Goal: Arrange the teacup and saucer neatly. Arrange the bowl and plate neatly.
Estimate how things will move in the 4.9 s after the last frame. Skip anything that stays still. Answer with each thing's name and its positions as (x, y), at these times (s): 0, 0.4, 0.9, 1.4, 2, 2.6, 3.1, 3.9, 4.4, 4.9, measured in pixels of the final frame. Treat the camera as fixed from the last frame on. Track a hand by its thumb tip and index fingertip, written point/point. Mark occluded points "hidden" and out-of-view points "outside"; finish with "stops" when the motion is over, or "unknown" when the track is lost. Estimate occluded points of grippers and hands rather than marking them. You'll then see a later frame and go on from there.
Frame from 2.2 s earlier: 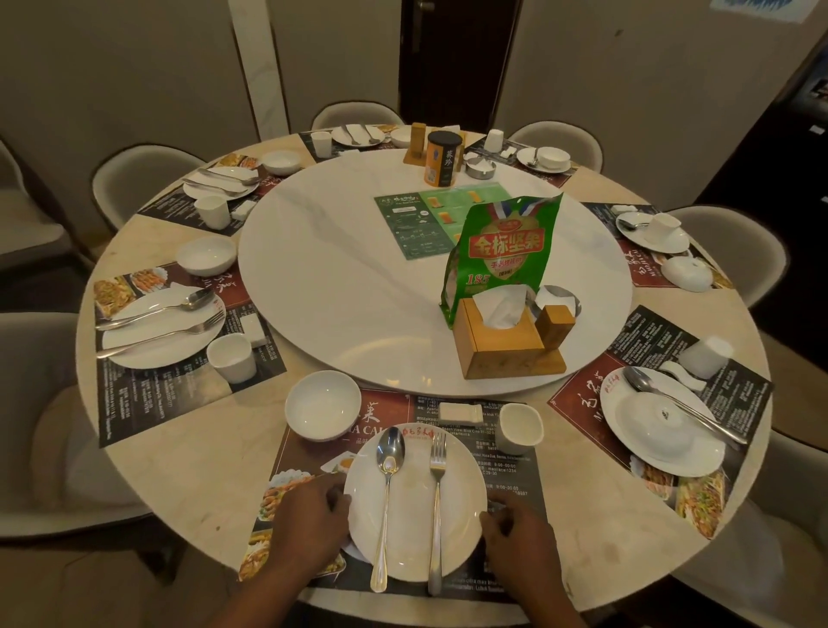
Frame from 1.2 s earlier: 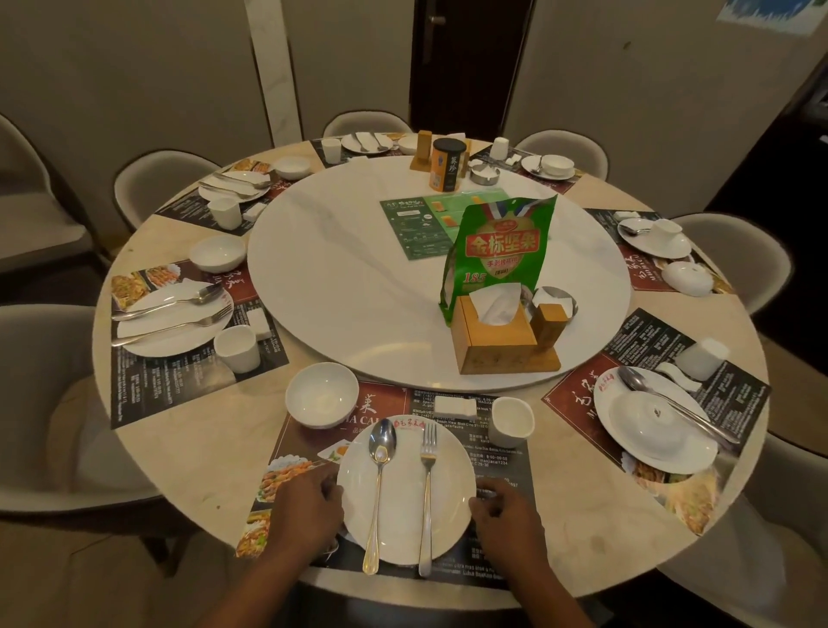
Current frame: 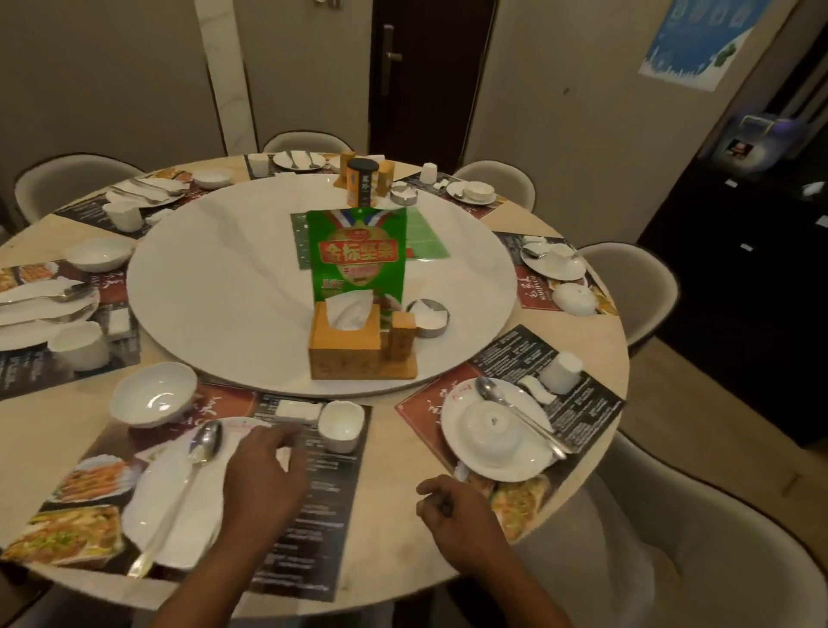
white teacup: (561, 373) (561, 373) (561, 373) (556, 377) (554, 330) (542, 336) stops
white chopstick rest: (537, 390) (537, 390) (537, 390) (537, 390) (536, 389) (534, 389) (519, 372) (498, 349) (507, 344) (501, 348)
left hand: (301, 447)/(303, 427) (481, 459)/(480, 441) (492, 401)/(490, 383) (534, 369)/(528, 355) (548, 332)/(543, 331) (538, 368)/(521, 354) (546, 376)/(531, 368) (507, 355)/(505, 350) (517, 352)/(512, 341) (459, 435)/(444, 434)
right hand: (423, 509)/(418, 499) (580, 476)/(574, 467) (577, 395)/(571, 361) (563, 386)/(538, 362) (558, 351)/(549, 318) (541, 353)/(539, 327) (542, 359)/(539, 326) (553, 363)/(551, 332) (558, 359)/(553, 333) (542, 400)/(530, 392)

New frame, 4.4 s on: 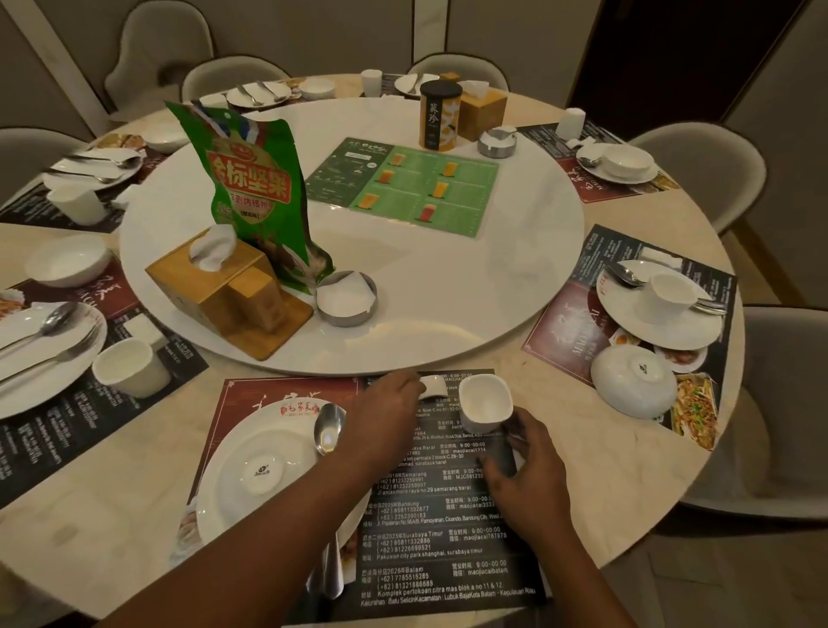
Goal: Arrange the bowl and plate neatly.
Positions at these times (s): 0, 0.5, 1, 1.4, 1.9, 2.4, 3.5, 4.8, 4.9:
white plate with red logo: (279, 482) (290, 487) (322, 499) (354, 507) stops
white bowl: (265, 474) (265, 474) (265, 474) (265, 474) (333, 506) (329, 506) (230, 407) (241, 408) (241, 408)
left hand: (412, 404)/(422, 385) (208, 459)/(210, 444) (241, 508)/(253, 483) (269, 515)/(282, 474) (287, 521)/(281, 467) (277, 519)/(280, 473) (186, 412)/(179, 417) (250, 469)/(249, 463) (264, 486)/(266, 469)
right hand: (481, 452)/(505, 409) (381, 493)/(378, 470) (409, 502)/(404, 477) (438, 506)/(434, 485) (320, 571)/(328, 452) (341, 566)/(301, 460) (251, 391)/(244, 370) (417, 446)/(406, 439) (442, 472)/(435, 454)

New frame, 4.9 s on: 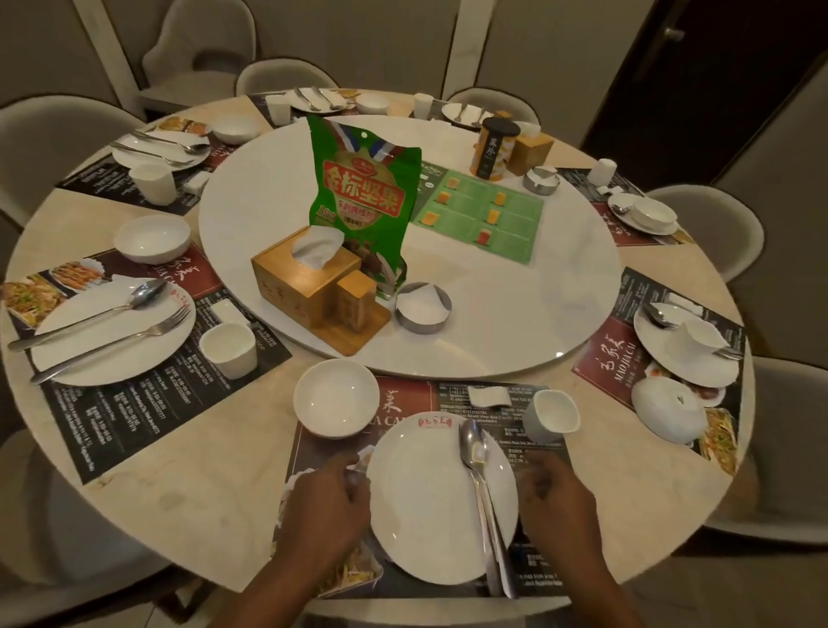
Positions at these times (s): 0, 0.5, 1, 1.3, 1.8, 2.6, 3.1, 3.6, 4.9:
white plate with red logo: (441, 497) (455, 501) (459, 501) (459, 501) (459, 501) (459, 501) (459, 501) (459, 501) (451, 498)
metal spoon: (485, 499) (485, 499) (485, 499) (485, 499) (427, 497) (417, 502) (422, 504) (421, 496) (421, 496)
metal fork: (479, 510) (479, 510) (479, 510) (479, 510) (483, 481) (476, 486) (478, 487) (476, 496) (476, 496)
left hand: (370, 471)/(367, 457) (386, 495)/(389, 465) (409, 492)/(395, 457) (452, 487)/(449, 472) (436, 473)/(440, 483) (426, 468)/(425, 482) (427, 470)/(424, 481) (408, 469)/(395, 459) (376, 493)/(375, 467)
right hand: (526, 473)/(521, 456) (520, 501)/(516, 470) (506, 490)/(495, 470) (510, 491)/(507, 474) (467, 489)/(472, 477) (476, 487)/(475, 473) (475, 491)/(474, 474) (523, 482)/(520, 463) (513, 495)/(516, 465)

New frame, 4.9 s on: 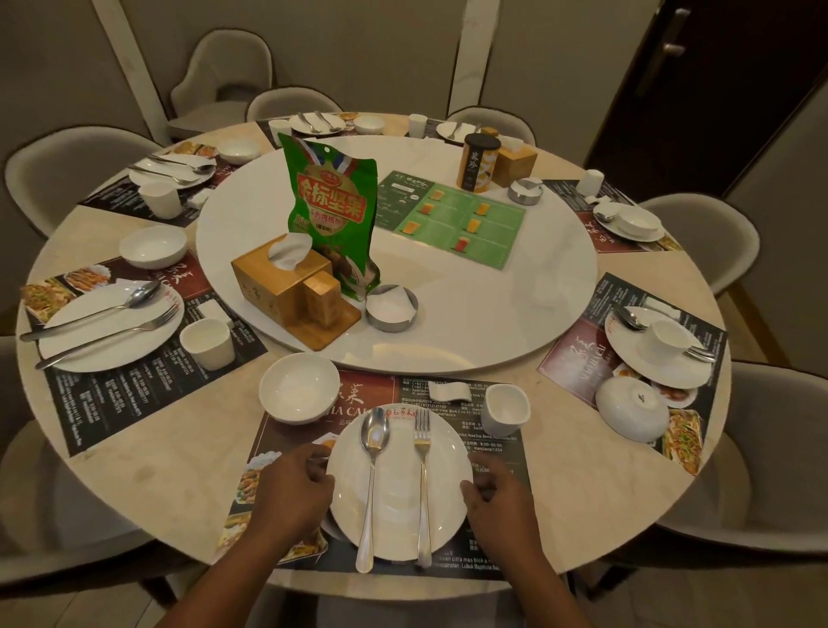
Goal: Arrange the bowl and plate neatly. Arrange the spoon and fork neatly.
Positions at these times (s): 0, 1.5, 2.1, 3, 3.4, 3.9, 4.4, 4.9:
left hand: (328, 474)/(329, 451) (571, 445)/(524, 424) (543, 409)/(512, 398) (554, 398)/(510, 369) (639, 377)/(623, 352) (700, 368)/(681, 355) (691, 426)/(651, 405) (664, 413)/(632, 388)
right hand: (462, 483)/(467, 455) (721, 470)/(705, 441) (647, 433)/(632, 396) (660, 421)/(641, 389) (716, 363)/(705, 358) (719, 337)/(718, 337) (698, 408)/(665, 377) (680, 419)/(618, 373)

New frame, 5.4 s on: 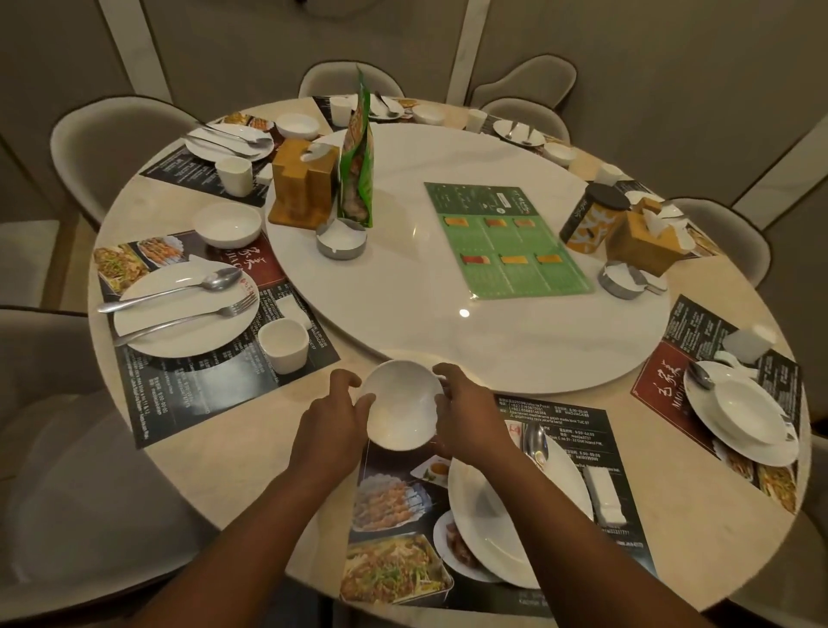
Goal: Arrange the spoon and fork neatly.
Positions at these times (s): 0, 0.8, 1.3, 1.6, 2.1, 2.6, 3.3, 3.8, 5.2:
white chopstick rest: (604, 496) (604, 496) (606, 491) (584, 434) (552, 413) (552, 413) (579, 417) (579, 417) (556, 413)
white teacup: (518, 486) (518, 486) (518, 486) (518, 486) (518, 486) (518, 486) (517, 487) (624, 421) (609, 431)
left hand: (371, 391)/(358, 381) (366, 400)/(359, 379) (503, 423)/(497, 397) (501, 463)/(488, 431) (489, 485)/(483, 454) (481, 488)/(471, 457) (489, 497)/(498, 462) (527, 464)/(532, 432) (569, 422)/(548, 402)
right hand: (439, 395)/(433, 370) (454, 394)/(453, 370) (594, 506)/(607, 482) (590, 446)/(588, 429) (560, 426)/(559, 401) (559, 428)/(557, 401) (523, 521)/(502, 443) (608, 438)/(624, 386) (599, 460)/(621, 427)

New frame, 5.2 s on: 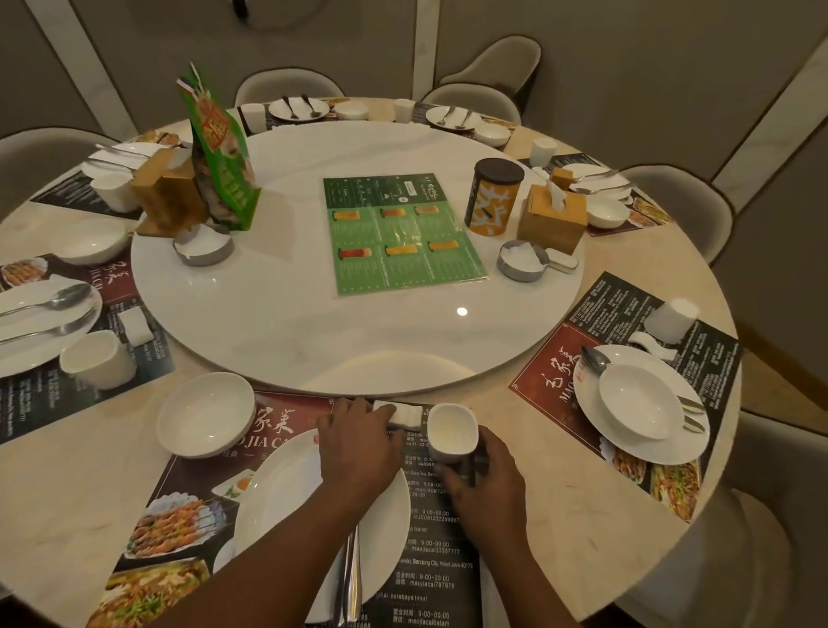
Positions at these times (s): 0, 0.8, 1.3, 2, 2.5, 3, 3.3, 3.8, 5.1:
metal spoon: (354, 563) (354, 563) (354, 563) (354, 563) (354, 563) (354, 563) (295, 522) (287, 519) (283, 516)
metal fork: (345, 570) (345, 570) (345, 570) (345, 570) (345, 570) (345, 570) (333, 495) (347, 509) (348, 522)
left hand: (402, 425)/(392, 403) (379, 420)/(372, 400) (274, 488)/(262, 459) (244, 523)/(259, 492) (267, 517)/(273, 475) (320, 492)/(328, 496) (305, 499)/(301, 517) (300, 492)/(296, 499) (234, 518)/(248, 485)
right hand: (435, 466)/(469, 427) (433, 460)/(464, 430) (436, 470)/(465, 441) (393, 538)/(400, 516) (358, 523)/(363, 502) (348, 527)/(352, 510) (306, 524)/(312, 514) (336, 521)/(346, 492) (396, 535)/(404, 517)

